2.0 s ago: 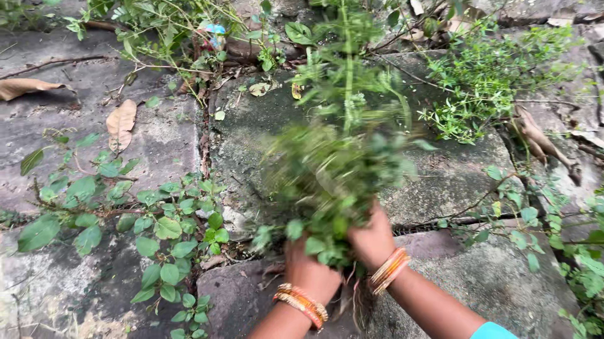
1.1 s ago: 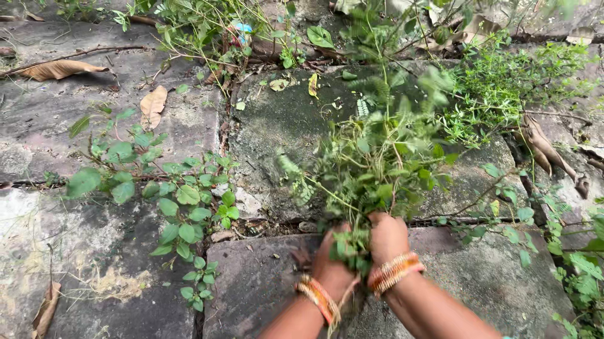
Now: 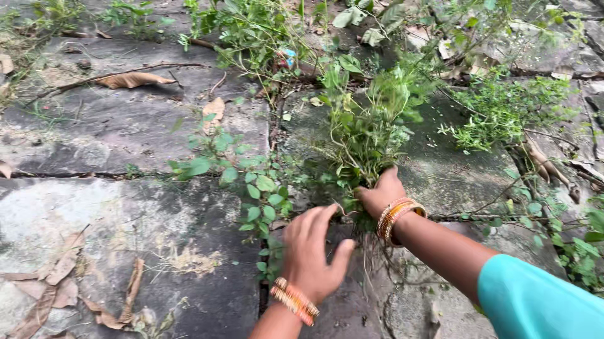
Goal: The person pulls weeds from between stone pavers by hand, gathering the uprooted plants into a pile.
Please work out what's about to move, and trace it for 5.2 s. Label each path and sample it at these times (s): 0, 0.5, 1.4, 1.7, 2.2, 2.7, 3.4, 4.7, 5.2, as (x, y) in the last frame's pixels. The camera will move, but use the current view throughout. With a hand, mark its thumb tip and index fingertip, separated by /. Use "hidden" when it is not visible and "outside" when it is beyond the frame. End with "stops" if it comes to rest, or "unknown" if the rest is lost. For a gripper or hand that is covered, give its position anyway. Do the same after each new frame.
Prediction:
bundle of leafy weeds with roots: (368, 146) (343, 160) (351, 156) (351, 156) (351, 156) (351, 156) (354, 141) (346, 164) (346, 164)
low weed with round leaves: (243, 179) (243, 179) (231, 172) (227, 168) (302, 130) (311, 134) hidden hidden hidden
left hand: (350, 250)/(325, 221) (281, 247)/(250, 214) (242, 216)/(245, 214) (237, 202)/(231, 208) (239, 191)/(232, 192) (260, 189)/(260, 186) (349, 175)/(347, 171) (115, 203)/(126, 177) (126, 207)/(143, 162)
right hand: (357, 191)/(384, 176) (332, 190)/(357, 158) (287, 215)/(302, 191) (255, 199)/(281, 162) (288, 154)/(284, 156) (299, 161)/(292, 166) (362, 152)/(377, 147) (230, 220)/(253, 182) (173, 196)/(187, 160)

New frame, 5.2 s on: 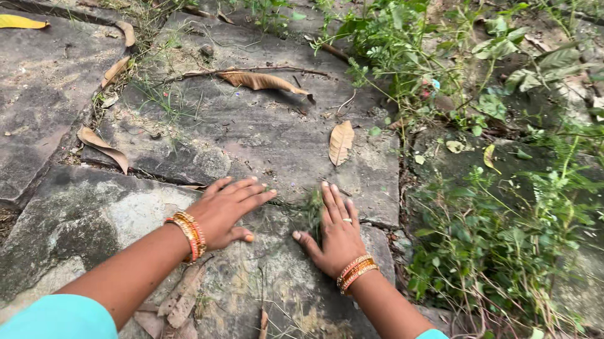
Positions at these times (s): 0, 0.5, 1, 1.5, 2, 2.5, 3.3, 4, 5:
small tuft of grassy weeds: (313, 205) (324, 188) (309, 203) (312, 256) (318, 292) (329, 200) (328, 197) (349, 230) (327, 189)
left hand: (252, 240)/(275, 190) (275, 207)/(277, 195) (287, 203)/(287, 202) (264, 276)/(262, 275) (293, 304)/(292, 289) (313, 214)/(305, 195) (308, 208)/(314, 200) (327, 235)/(326, 229) (304, 202)/(305, 192)
right hand: (301, 236)/(321, 196) (323, 188)/(324, 181) (313, 210)/(311, 201) (310, 260)/(307, 257) (327, 301)/(329, 282) (337, 215)/(354, 198) (335, 214)/(341, 209) (365, 227)/(379, 221) (330, 183)/(338, 170)

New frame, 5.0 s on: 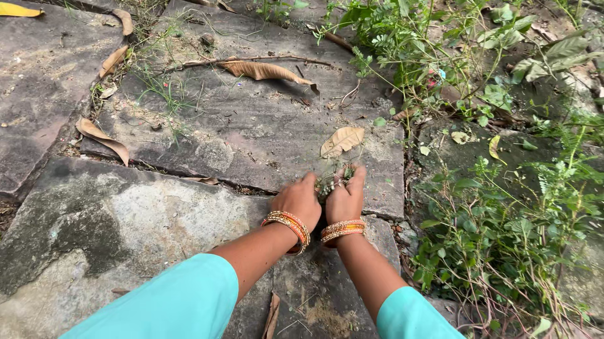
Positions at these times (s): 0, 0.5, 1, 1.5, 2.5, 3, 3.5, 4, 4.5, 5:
bundle of leafy weeds with roots: (491, 226) (491, 226) (491, 226) (504, 226) (509, 225) (483, 238) (490, 262) (575, 222) outside outside
small tuft of grassy weeds: (332, 183) (396, 228) (393, 254) hidden hidden hidden hidden hidden hidden hidden
left hand: (310, 196)/(310, 186) (365, 240)/(367, 234) (374, 274)/(378, 267) (456, 263)/(435, 241) (512, 302)/(491, 266) outside (432, 288)/(431, 294) (515, 273)/(512, 274) outside outside
right hand: (335, 177)/(343, 163) (395, 235)/(400, 231) (389, 255)/(382, 238) (508, 279)/(549, 256) (500, 286)/(523, 251) (479, 297)/(503, 273) (482, 329)/(515, 293) outside outside outside

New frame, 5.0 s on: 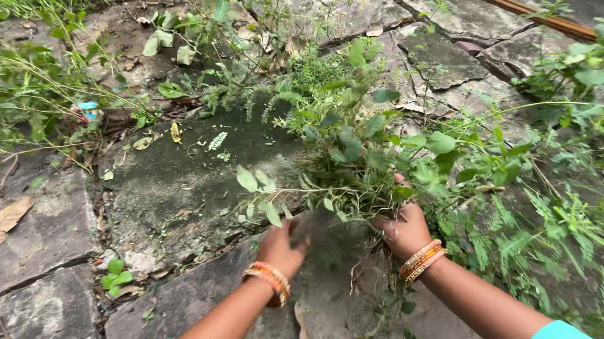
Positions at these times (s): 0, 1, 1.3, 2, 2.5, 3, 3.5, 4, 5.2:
bundle of leafy weeds with roots: (357, 165) (311, 167) (289, 173) (293, 165) (311, 163) (310, 166) (320, 166) (361, 211) (425, 222)
tall feathery weed: (528, 217) (528, 217) (528, 217) (528, 217) (528, 217) (528, 217) (528, 217) (528, 217) (560, 172)
left hand: (308, 244)/(296, 226) (275, 223)/(277, 218) (239, 258)/(246, 258) (246, 211)/(243, 214) (284, 238)/(275, 217) (291, 241)/(288, 221) (271, 225)/(268, 220) (388, 273)/(392, 265) (438, 274)/(421, 269)
right hand: (372, 221)/(377, 183) (333, 218)/(340, 185) (317, 218)/(313, 192) (317, 206)/(316, 188) (332, 204)/(329, 195) (333, 205)/(334, 192) (343, 213)/(342, 197) (374, 281)/(380, 245) (455, 282)/(473, 262)

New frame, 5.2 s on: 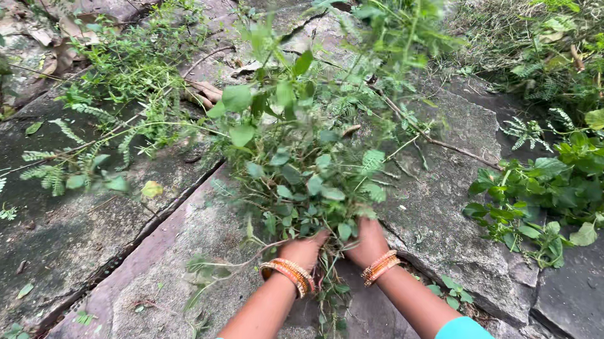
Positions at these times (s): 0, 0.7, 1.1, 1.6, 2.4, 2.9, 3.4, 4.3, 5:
bundle of leafy weeds with roots: (297, 188) (312, 196) (322, 204) (360, 247) (363, 252) (364, 250) (290, 223) (322, 213) (317, 206)
tall feathery weed: (392, 94) (404, 121) (403, 117) (424, 139) (417, 169) (428, 172) (382, 105) (391, 128) (385, 123)
left hand: (328, 233)/(317, 232) (349, 246)/(349, 235) (345, 268)/(348, 262) (391, 320)/(393, 306) (379, 322)/(390, 305) (395, 316)/(388, 306) (320, 273)/(316, 257) (378, 282)/(362, 258) (370, 275)/(348, 273)
right hand: (344, 235)/(354, 209) (362, 235)/(359, 236) (364, 243)/(361, 243) (418, 321)/(415, 317) (439, 307)/(449, 285) (451, 300)/(447, 286) (354, 267)/(351, 250) (374, 254)/(365, 248) (451, 282)/(449, 276)

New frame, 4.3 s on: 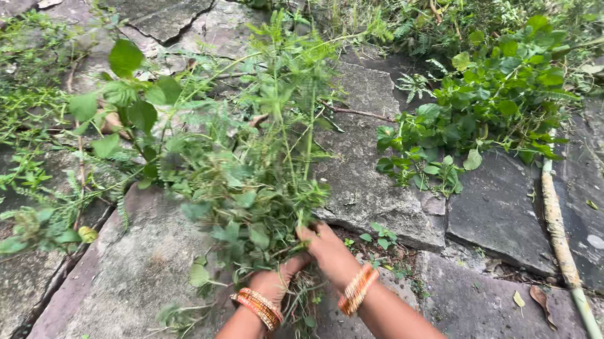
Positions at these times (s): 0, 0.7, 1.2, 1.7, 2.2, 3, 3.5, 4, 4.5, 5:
bundle of leafy weeds with roots: (247, 207) (243, 202) (179, 184) (106, 187) (114, 195) (70, 179) (103, 172) (121, 172) (165, 181) (184, 180)
tall feathery weed: (291, 108) (285, 105) (240, 75) (198, 62) (188, 76) (163, 64) (168, 55) (174, 54) (224, 67) hidden
tall broad-leaved weed: (127, 102) (127, 102) (127, 102) (127, 102) (127, 102) (127, 102) (127, 102) outside (82, 61) (132, 58)
small green seedling: (379, 236) (381, 232) (343, 202) (262, 189) (227, 180) hidden hidden hidden hidden hidden
narrow curled brown leaf: hidden hidden (254, 236) (254, 236) (254, 236) (234, 263) (225, 262) (225, 262) hidden hidden
left hand: (310, 256)/(298, 238) (306, 251)/(292, 256) (242, 233)/(229, 238) (182, 223)/(162, 228) (186, 226)/(177, 223) (154, 216)/(140, 219) (163, 212)/(148, 215) (177, 212)/(166, 208) (210, 234)/(215, 228) (220, 243)/(229, 235)
right hand: (305, 231)/(299, 228) (381, 233)/(379, 228) (340, 208)/(346, 208) (259, 212)/(275, 200) (235, 189)/(235, 184) (234, 178)/(246, 168) (191, 189)/(212, 155) (195, 191)/(205, 158) (235, 174)/(224, 173) (222, 186)/(222, 191)

